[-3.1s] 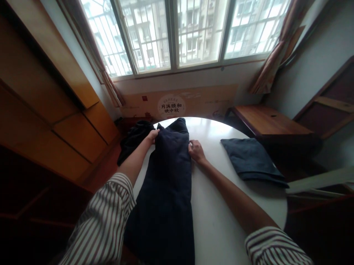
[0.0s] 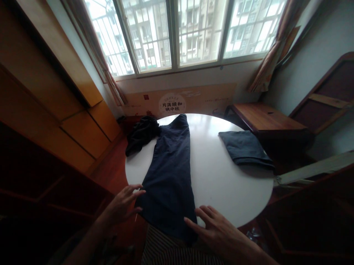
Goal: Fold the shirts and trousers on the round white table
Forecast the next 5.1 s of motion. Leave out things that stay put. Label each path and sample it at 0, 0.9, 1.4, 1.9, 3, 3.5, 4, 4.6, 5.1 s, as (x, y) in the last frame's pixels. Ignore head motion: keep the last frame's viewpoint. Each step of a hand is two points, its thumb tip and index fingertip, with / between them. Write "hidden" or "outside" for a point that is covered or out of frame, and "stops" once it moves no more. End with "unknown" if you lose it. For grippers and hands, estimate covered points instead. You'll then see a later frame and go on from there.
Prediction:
dark navy trousers: (170, 171) (175, 177) (176, 172) hidden (191, 166) (191, 166) (190, 173) stops
left hand: (141, 207)/(145, 192) (152, 167)/(153, 172) (173, 136)/(170, 136) unknown

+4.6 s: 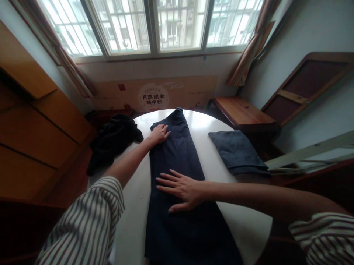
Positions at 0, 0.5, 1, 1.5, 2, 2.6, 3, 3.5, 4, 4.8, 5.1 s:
right hand: (172, 212)/(157, 189) (178, 133)/(176, 127) (182, 157)/(174, 154) (166, 192)/(157, 174) (168, 190)/(160, 189) (187, 180)/(176, 171) (211, 205)/(217, 207) (217, 215)/(221, 228) (217, 216)/(226, 225) (186, 182)/(174, 172) (204, 249)/(182, 231)

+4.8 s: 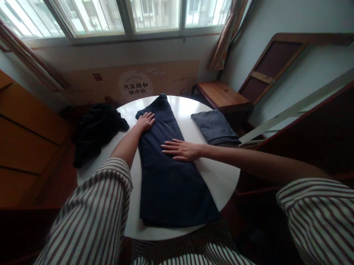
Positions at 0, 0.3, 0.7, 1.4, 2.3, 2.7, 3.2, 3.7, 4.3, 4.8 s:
dark navy trousers: (169, 163) (169, 163) (169, 163) (169, 163) (169, 163) (169, 163) (169, 163) (168, 168) (169, 160) (162, 127)
right hand: (174, 159)/(163, 152) (190, 203)/(172, 194) (162, 150)/(155, 149) (154, 222)/(138, 212) (158, 192)/(143, 179) (191, 254)/(165, 229) (208, 213)/(194, 212) (218, 228)/(206, 228) (219, 159)/(214, 155) (171, 92)/(171, 93)

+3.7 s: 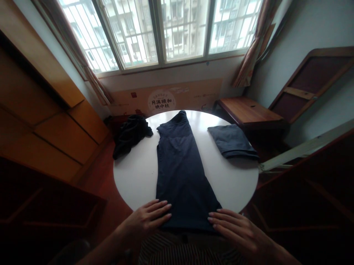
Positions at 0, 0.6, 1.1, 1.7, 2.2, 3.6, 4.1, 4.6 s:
dark navy trousers: (181, 171) (183, 160) (180, 137) (179, 141) (179, 140) (178, 141) (178, 140) (181, 153)
left hand: (160, 223)/(172, 215) (156, 169)/(158, 168) (166, 115)/(165, 121) (175, 131)/(175, 127) (170, 127)/(164, 127) (170, 136)/(166, 136) (167, 134)/(165, 128) (164, 144)/(161, 138)
right hand: (225, 234)/(211, 229) (224, 163)/(220, 159) (191, 107)/(191, 108) (181, 133)/(180, 127) (184, 122)/(188, 122) (185, 136)/(188, 134) (194, 131)/(194, 128) (195, 137)/(193, 138)

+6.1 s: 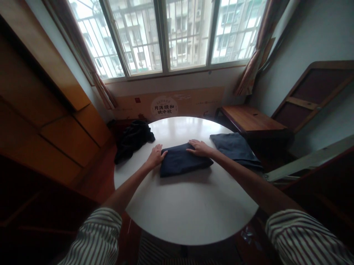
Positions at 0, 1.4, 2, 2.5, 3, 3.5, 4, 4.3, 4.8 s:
dark navy trousers: (184, 160) (182, 160) (184, 174) stops
left hand: (168, 152)/(165, 148) (162, 176)/(169, 173) (166, 163)/(164, 163) (166, 157)/(166, 156) (172, 176)/(172, 166) (159, 185)/(160, 184) (161, 176)/(161, 184) (161, 178)/(159, 183) (178, 176)/(174, 164)
right hand: (186, 150)/(186, 143) (210, 173)/(197, 172) (193, 155)/(196, 150) (191, 151)/(189, 146) (191, 157)/(191, 151) (164, 168)/(161, 163) (155, 162)/(154, 164) (161, 164)/(159, 162) (185, 161)/(183, 154)

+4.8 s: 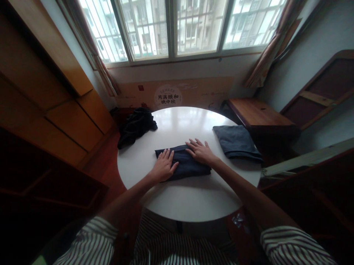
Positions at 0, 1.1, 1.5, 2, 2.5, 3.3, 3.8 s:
dark navy trousers: (184, 161) (184, 161) (182, 162) (186, 138) (184, 157) (183, 159) (186, 155)
left hand: (178, 162)/(175, 152) (173, 153)/(170, 142) (176, 159)/(171, 151) (170, 133)/(172, 132) (173, 173)/(173, 172) (170, 150)/(158, 142) (178, 139)/(178, 129)
right hand: (186, 150)/(185, 143) (193, 148)/(200, 139) (195, 153)/(192, 146) (202, 139)/(201, 127) (216, 169)/(200, 162) (186, 152)/(187, 142) (183, 148)/(186, 146)

